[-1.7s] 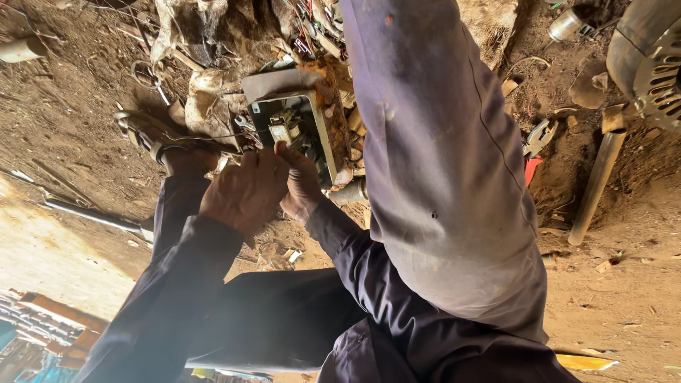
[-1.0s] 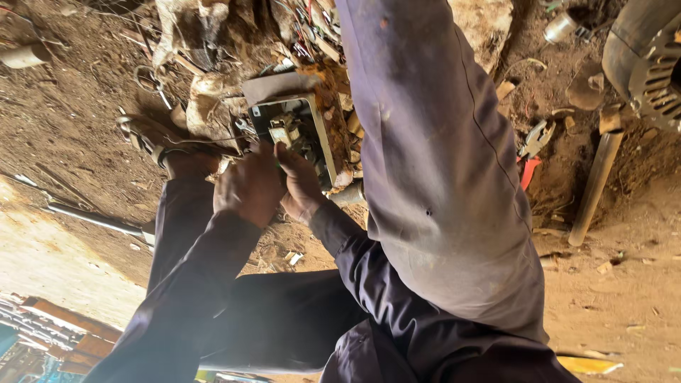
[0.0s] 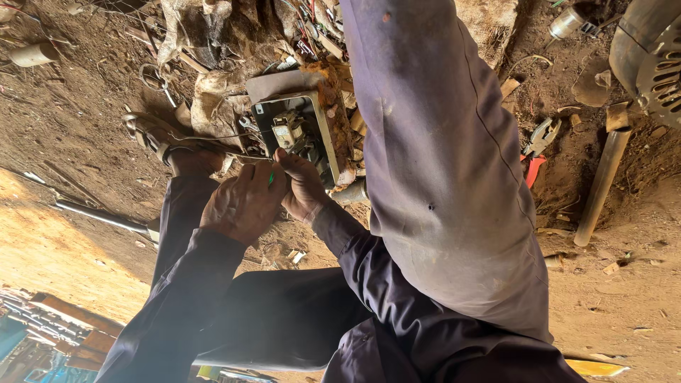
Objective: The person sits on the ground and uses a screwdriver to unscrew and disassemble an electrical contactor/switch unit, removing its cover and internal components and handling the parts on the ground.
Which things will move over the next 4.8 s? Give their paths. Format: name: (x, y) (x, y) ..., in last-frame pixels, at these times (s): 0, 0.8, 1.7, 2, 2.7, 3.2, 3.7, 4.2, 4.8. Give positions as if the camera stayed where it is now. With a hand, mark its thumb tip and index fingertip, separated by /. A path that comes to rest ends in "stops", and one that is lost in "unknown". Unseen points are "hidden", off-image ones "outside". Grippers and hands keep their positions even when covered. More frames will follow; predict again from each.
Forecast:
green-handled screwdriver: (272, 174) (280, 165) (282, 165) (288, 168) (283, 168) (285, 168) (277, 166) (276, 171) (272, 173)
left hand: (267, 192)/(274, 169) (271, 189)/(275, 175) (276, 193)/(273, 185) (285, 181)/(280, 181) (278, 183)/(269, 182) (278, 187)/(275, 181) (271, 191)/(267, 176) (274, 190)/(276, 169) (273, 190)/(275, 166)

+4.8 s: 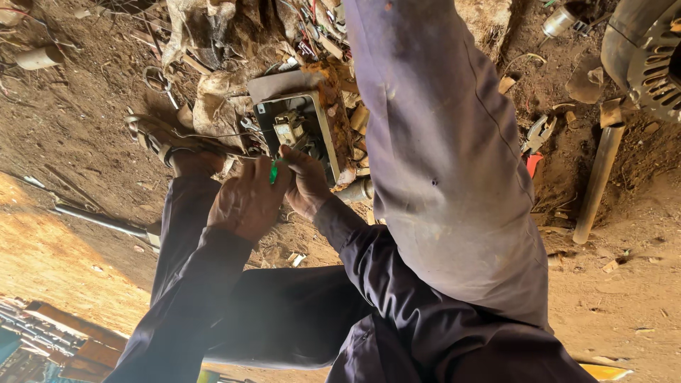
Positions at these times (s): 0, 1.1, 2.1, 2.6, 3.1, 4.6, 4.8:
left hand: (276, 187)/(279, 162) (281, 172)/(281, 158) (266, 189)/(272, 169) (270, 188)/(279, 165) (275, 193)/(279, 180) (270, 184)/(277, 169) (271, 183)/(270, 175)
right hand: (285, 151)/(282, 153) (287, 150)/(289, 155) (285, 155)/(282, 161) (288, 158)/(281, 155) (292, 163)/(283, 158) (288, 161)/(280, 158) (287, 155)/(282, 157)

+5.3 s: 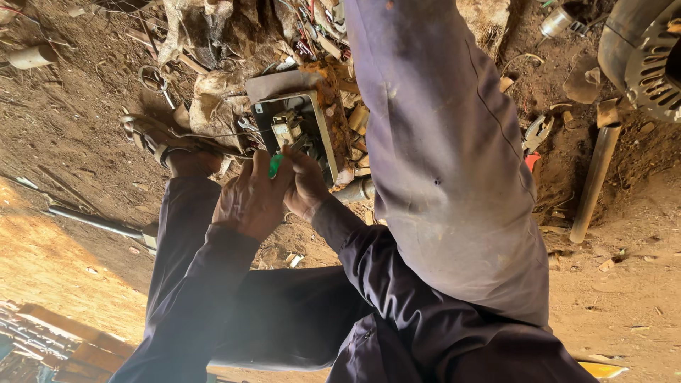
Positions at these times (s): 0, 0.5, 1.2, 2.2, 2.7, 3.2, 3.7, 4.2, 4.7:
green-handled screwdriver: (276, 164) (280, 162) (272, 170) (337, 144) (350, 141) (350, 140) (315, 142) (253, 144) (245, 140)
metal switch box with contactor: (291, 126) (291, 126) (291, 126) (307, 127) (306, 126) (307, 122) (302, 133) (305, 125) (305, 125)
left hand: (278, 176)/(281, 161) (286, 170)/(282, 160) (270, 181)/(258, 181) (349, 185)/(288, 159) (353, 177)/(287, 161) (350, 177)/(286, 159) (320, 212)/(302, 182) (339, 305)/(320, 295) (455, 309)/(439, 290)
right hand: (284, 151)/(276, 156) (289, 147)/(281, 153) (286, 150)/(278, 166) (352, 156)/(362, 159) (367, 151)/(366, 144) (363, 150)/(365, 145) (345, 155)/(329, 139) (256, 145)/(257, 139) (241, 142)/(252, 136)

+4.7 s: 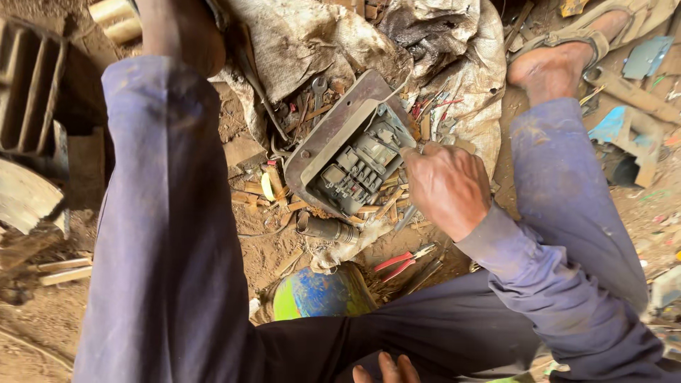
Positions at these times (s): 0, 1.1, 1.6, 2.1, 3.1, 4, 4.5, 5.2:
green-handled screwdriver: (398, 151) (402, 147) (400, 150) (391, 147) (382, 152) (382, 144) (383, 152) (391, 134)
left hand: (400, 365)/(399, 348) outside/(451, 367) (454, 375)/(455, 358) (455, 374)/(457, 356) (461, 371)/(461, 353) (466, 374)/(465, 355) stops
right hand: (413, 158)/(414, 159) (409, 158)/(424, 153) (410, 158)/(424, 159) (415, 161)/(421, 164) (395, 158)/(401, 168) (409, 148)/(410, 144) (398, 157)/(410, 157) (416, 141)/(421, 136)

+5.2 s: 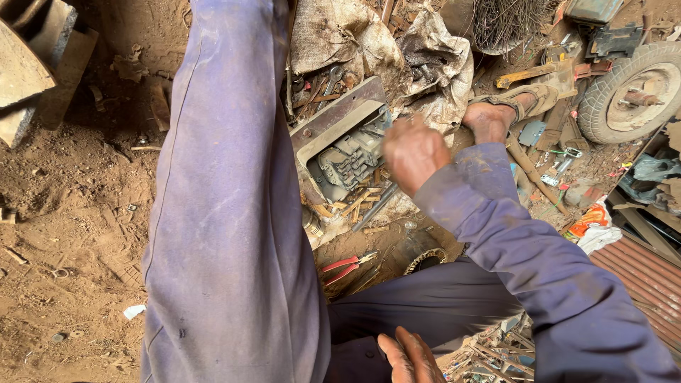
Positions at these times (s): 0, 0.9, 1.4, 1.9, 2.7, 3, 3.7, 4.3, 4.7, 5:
green-handled screwdriver: (381, 136) (377, 143) (376, 142) (400, 145) hidden hidden hidden (322, 136) (311, 142) (316, 139)
right hand: (402, 146)/(406, 142) (387, 159)/(396, 155) (392, 158)/(395, 153) (397, 140)/(401, 138) (404, 153)/(407, 137) (399, 148)/(399, 148) (373, 153)/(381, 144) (486, 202)/(492, 185) (477, 208)/(483, 188) (476, 224)/(485, 202)

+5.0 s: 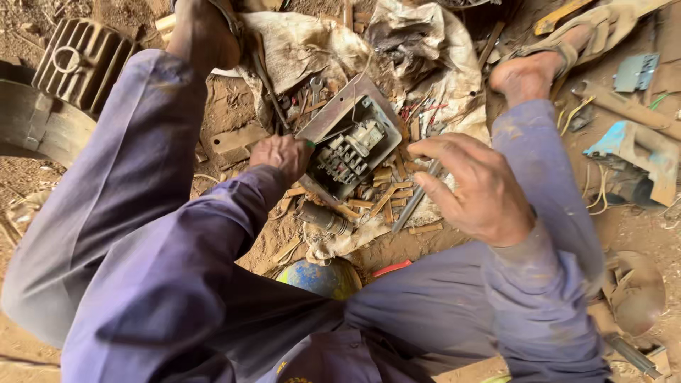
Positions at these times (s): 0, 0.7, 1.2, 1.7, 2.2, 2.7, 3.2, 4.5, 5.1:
green-handled screwdriver: (318, 141) (319, 139) (313, 142) (358, 191) (397, 174) (356, 136) (352, 128) (375, 145) (410, 140)
left hand: (291, 154)/(287, 152) (299, 149)/(287, 156) (299, 146)/(282, 152) (381, 263)/(367, 230) (379, 299)/(380, 276) (382, 288)/(380, 270) (316, 190)/(305, 182) (311, 182)/(288, 169) (310, 163)/(314, 163)
right hand: (416, 177)/(416, 149) (408, 176)/(408, 148) (405, 175)/(404, 147) (358, 209)/(361, 202) (388, 184)/(398, 170) (336, 193)/(366, 132) (336, 177)/(358, 137) (352, 171)/(375, 134) (417, 146)/(415, 134)

